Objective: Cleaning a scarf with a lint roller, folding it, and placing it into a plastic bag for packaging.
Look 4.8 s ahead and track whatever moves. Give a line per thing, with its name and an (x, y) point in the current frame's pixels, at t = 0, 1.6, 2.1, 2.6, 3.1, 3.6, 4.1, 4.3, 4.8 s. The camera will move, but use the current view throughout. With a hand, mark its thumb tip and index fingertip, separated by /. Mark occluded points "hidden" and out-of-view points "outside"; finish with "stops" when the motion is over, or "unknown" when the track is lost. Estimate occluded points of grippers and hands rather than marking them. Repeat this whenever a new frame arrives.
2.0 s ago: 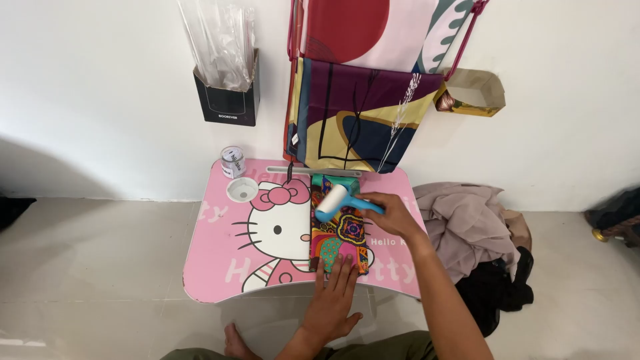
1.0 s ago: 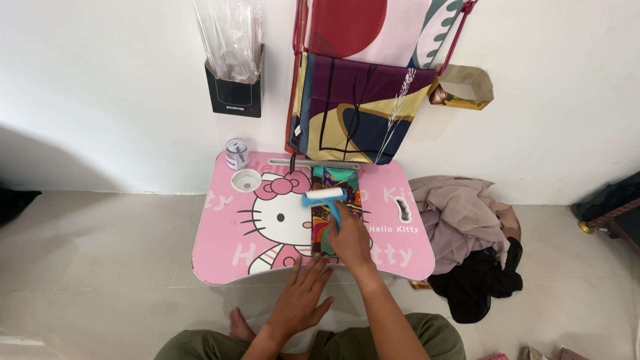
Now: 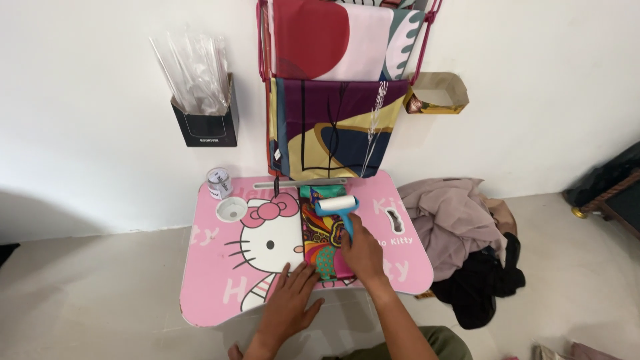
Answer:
blue lint roller: (340, 210) (459, 98) (441, 110) stops
colorful patterned scarf: (326, 234) (326, 234) (326, 234) (326, 245) (335, 271) (337, 255) (324, 257) stops
right hand: (345, 232)/(349, 216) (456, 125)/(469, 111) (439, 198)/(449, 186) (333, 290)/(314, 273) (356, 316)/(334, 300) (371, 221)/(361, 218) (372, 237)/(367, 223) (315, 264)/(306, 244) (311, 237)/(300, 228)

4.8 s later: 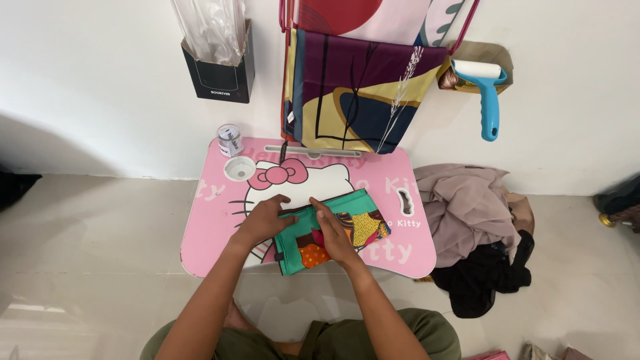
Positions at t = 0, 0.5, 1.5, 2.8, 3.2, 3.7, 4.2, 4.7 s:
colorful patterned scarf: (330, 232) (339, 230) (363, 216) (357, 215) (356, 214) (360, 214) (363, 213) (345, 214)
left hand: (296, 220)/(288, 203) (301, 217)/(286, 198) (360, 192)/(351, 196) (373, 245)/(350, 205) (367, 246)/(352, 210) (375, 240)/(355, 214) (366, 229)/(349, 207) (345, 238)/(331, 222)
right hand: (321, 209)/(311, 197) (334, 206)/(316, 198) (346, 229)/(370, 211) (368, 216)/(382, 200) (374, 219)/(385, 200) (378, 219)/(390, 197) (397, 217)/(403, 204) (368, 220)/(373, 209)

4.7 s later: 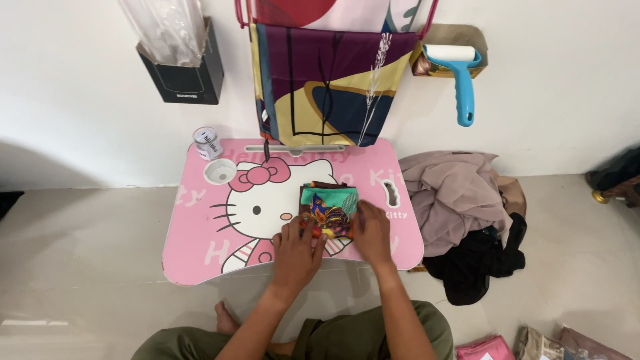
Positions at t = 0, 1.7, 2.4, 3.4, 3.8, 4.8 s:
blue lint roller: (458, 69) (454, 62) (325, 228) (350, 206) (340, 203) (343, 217)
left hand: (327, 236)/(313, 221) (324, 237)/(326, 229) (339, 267)/(337, 244) (342, 275)/(340, 241) (343, 283)/(337, 248) (342, 285)/(334, 244)
right hand: (352, 215)/(357, 203) (459, 85)/(475, 64) (335, 252)/(337, 230) (355, 228)/(358, 209) (349, 227)/(351, 206) (350, 238)/(354, 218)

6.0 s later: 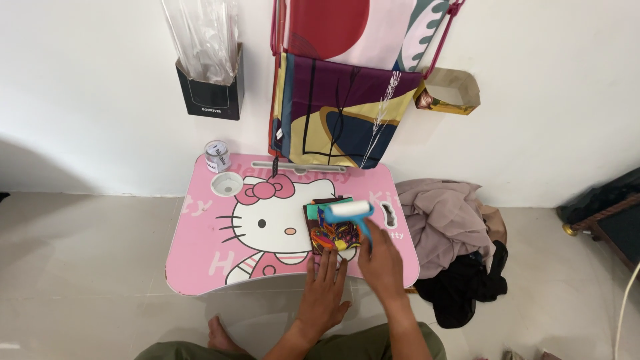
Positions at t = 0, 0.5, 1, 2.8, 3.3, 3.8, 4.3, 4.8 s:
blue lint roller: (353, 216) (323, 212) (360, 238) (354, 206) (508, 155) (457, 97) (459, 107) (459, 107)
left hand: (350, 304)/(345, 260) (351, 305)/(343, 262) (296, 305)/(289, 272) unknown
right hand: (364, 239)/(365, 218) (333, 229)/(333, 211) (381, 243)/(373, 233) (355, 223)/(358, 211) (491, 179)/(506, 173) (451, 107)/(459, 100) (461, 234)/(463, 237) (394, 303)/(384, 301)

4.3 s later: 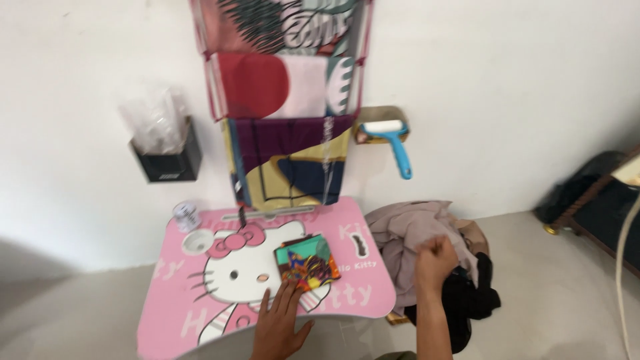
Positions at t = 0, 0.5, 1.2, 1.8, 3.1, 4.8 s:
left hand: (313, 321)/(302, 288) (310, 323)/(298, 296) (188, 207)/(182, 207) (178, 202)/(185, 200) (291, 246)/(291, 244) (147, 114)/(144, 115)
right hand: (428, 250)/(429, 252) (384, 333)/(374, 333) (354, 337)/(351, 338) (352, 345)/(353, 341) (358, 342)/(348, 340) unknown

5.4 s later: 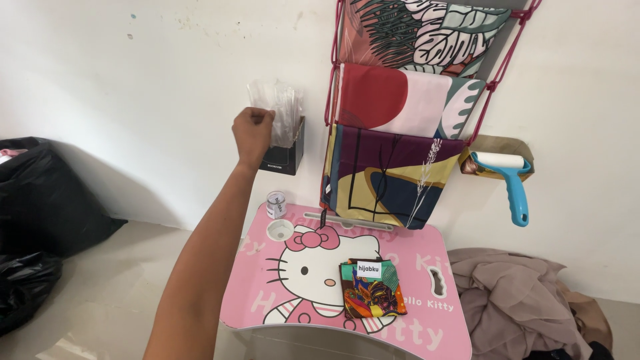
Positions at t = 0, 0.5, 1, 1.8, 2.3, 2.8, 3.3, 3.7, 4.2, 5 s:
colorful patterned scarf: (371, 288) (371, 288) (371, 288) (371, 288) (371, 288) (371, 288) (371, 288) (371, 288) (371, 288) (379, 303)
clear plastic bag: (262, 108) (259, 106) (237, 85) (222, 78) (232, 88) (293, 245) (305, 279) (312, 294) stops
left hand: (270, 114)/(266, 113) (256, 99)/(264, 104) (205, 64)/(216, 74) (192, 47)/(205, 58) (178, 49)/(193, 62) (245, 267)/(259, 274) (281, 330)/(291, 321) (300, 329)/(311, 324) (330, 350)/outside (367, 347)/(372, 319)

